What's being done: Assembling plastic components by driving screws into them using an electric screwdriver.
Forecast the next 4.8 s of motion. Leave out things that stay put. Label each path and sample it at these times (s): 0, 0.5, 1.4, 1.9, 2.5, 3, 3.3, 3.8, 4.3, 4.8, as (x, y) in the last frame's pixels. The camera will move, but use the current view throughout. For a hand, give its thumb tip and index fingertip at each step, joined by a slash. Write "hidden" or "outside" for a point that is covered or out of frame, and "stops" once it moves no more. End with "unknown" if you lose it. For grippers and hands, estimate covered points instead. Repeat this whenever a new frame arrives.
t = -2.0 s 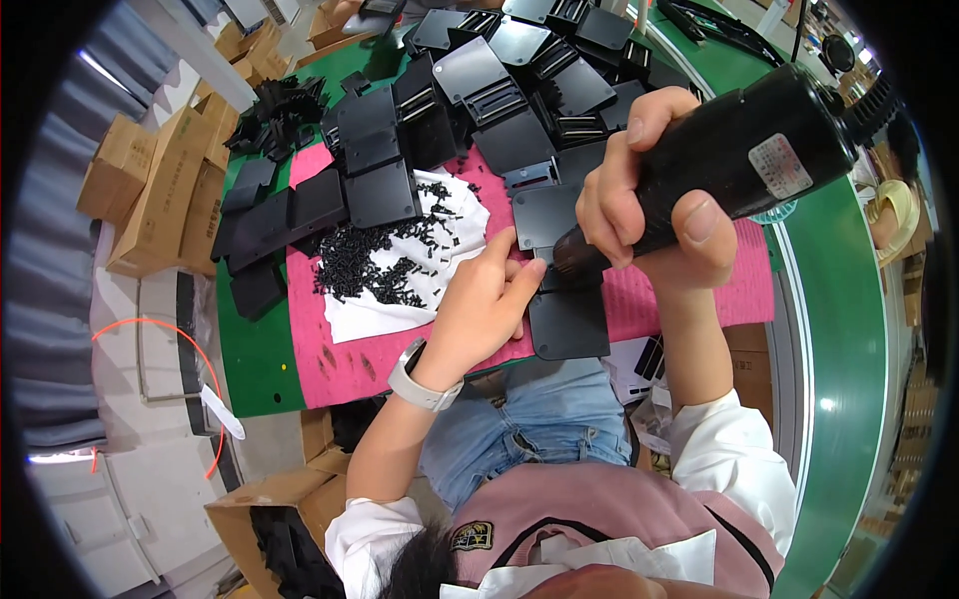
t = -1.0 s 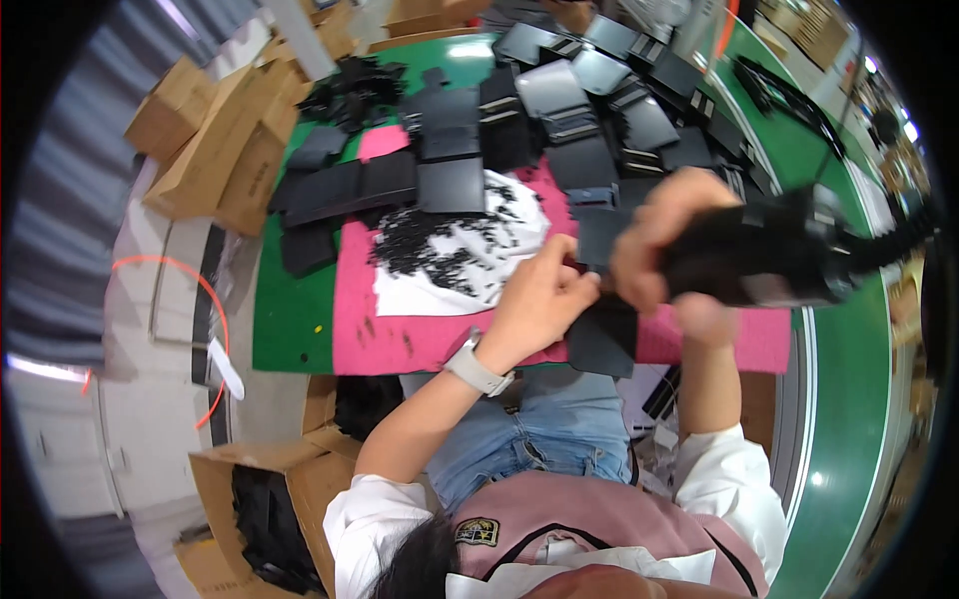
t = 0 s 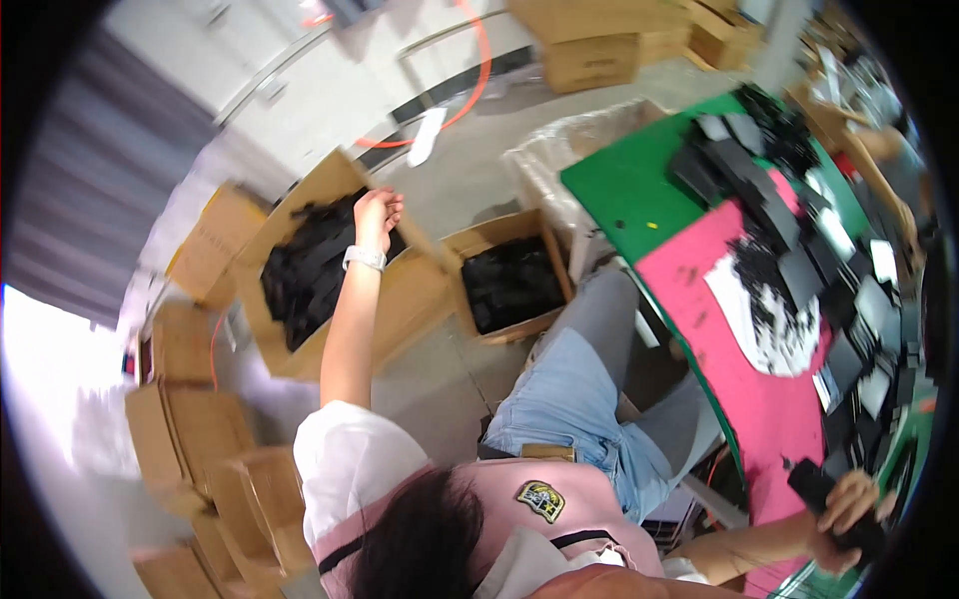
black electric screwdriver: (839, 509) (818, 564) (822, 567) (832, 557) hidden (891, 489) (889, 487) (900, 439) (901, 421) (899, 445)
black plastic folding stand: (784, 244) (810, 251) (801, 424) (801, 424) (801, 424) (801, 424) (801, 424) (783, 424) stops
small black screw: hidden hidden hidden hidden hidden (829, 392) (866, 392) hidden hidden hidden
left hand: (390, 194)/(392, 188) (822, 293)/(811, 234) (807, 356)/(821, 356) (811, 337)/(812, 328) (838, 373)/(839, 370) (833, 385)/(835, 382) (818, 414)/(832, 401) (789, 398)/(803, 386) stops
right hand: (844, 556)/(874, 506) (806, 591)/(839, 549) outside/(826, 567) outside/(838, 552) unknown

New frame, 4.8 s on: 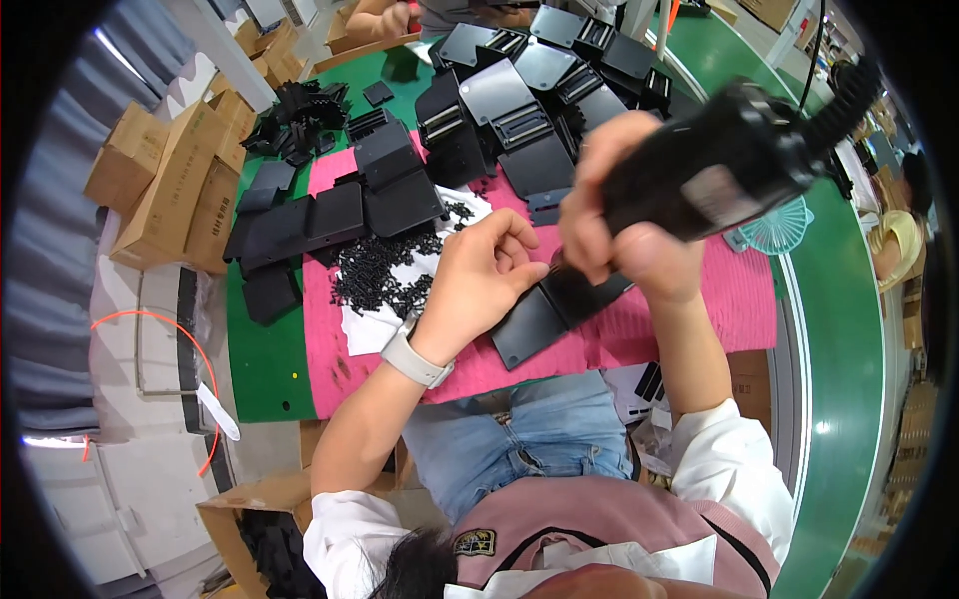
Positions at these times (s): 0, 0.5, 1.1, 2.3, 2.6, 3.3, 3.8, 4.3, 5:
black electric screwdriver: (689, 177) (712, 190) (741, 236) (731, 325) (788, 389) (734, 361) (765, 370) (754, 366) (744, 362)
black plastic folding stand: (559, 299) (566, 305) (565, 299) (559, 294) (421, 299) hidden hidden hidden hidden
black plastic folding stand: (394, 177) (394, 177) (394, 177) (394, 177) (394, 177) (394, 177) (396, 155) (570, 292) (561, 307)
left hand: (539, 267)/(529, 249) (556, 278)/(554, 258) (577, 294)/(569, 249) (571, 282)/(550, 260) (412, 305)/(386, 279) (194, 479)/(189, 473) (429, 159)/(380, 157) (555, 323)/(558, 272) (467, 227)/(454, 225)
right hand: (623, 240)/(591, 152) (799, 170)/(734, 116) (808, 262)/(720, 176) (700, 394)/(686, 287) (837, 440)/(828, 364) (764, 409)/(736, 320) (772, 409)/(756, 338) (776, 421)/(755, 352) (753, 435)/(731, 353)

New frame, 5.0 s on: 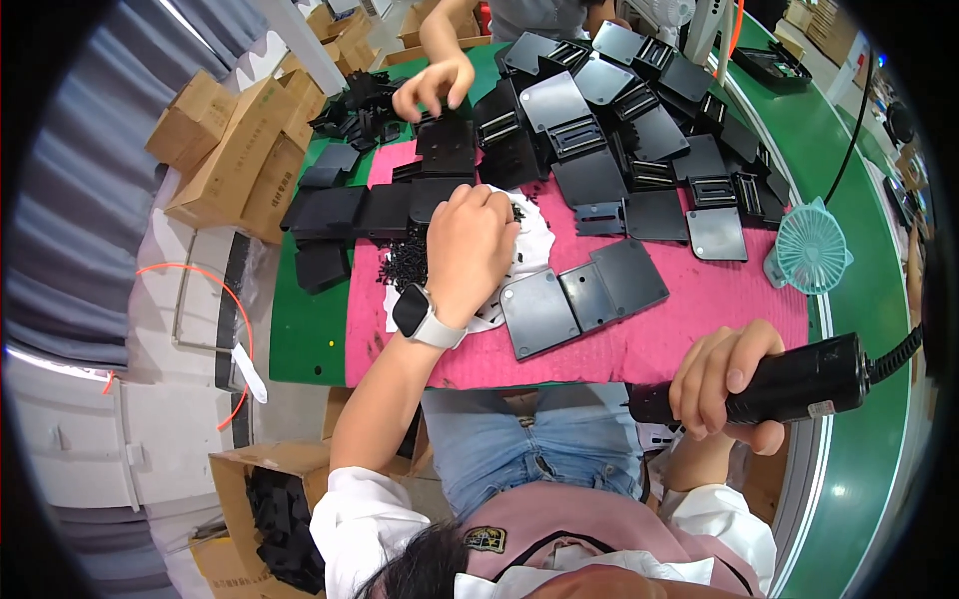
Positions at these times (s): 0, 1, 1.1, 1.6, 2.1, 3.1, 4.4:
black electric screwdriver: (757, 388) (767, 255) (760, 253) (746, 239) (722, 189) (677, 186) (734, 246)
left hand: (514, 227)/(502, 222) (565, 271)/(569, 253) (564, 271)/(567, 255) (559, 265)/(567, 256) (564, 270)/(563, 261) (566, 269)/(561, 257) (586, 296)/(580, 267)
right hand: (755, 466)/(743, 375) (861, 299)/(800, 172) (853, 291)/(789, 171) (840, 244)/(778, 152) (691, 187)/(647, 137) (579, 254)/(583, 187) (731, 318)/(676, 223)

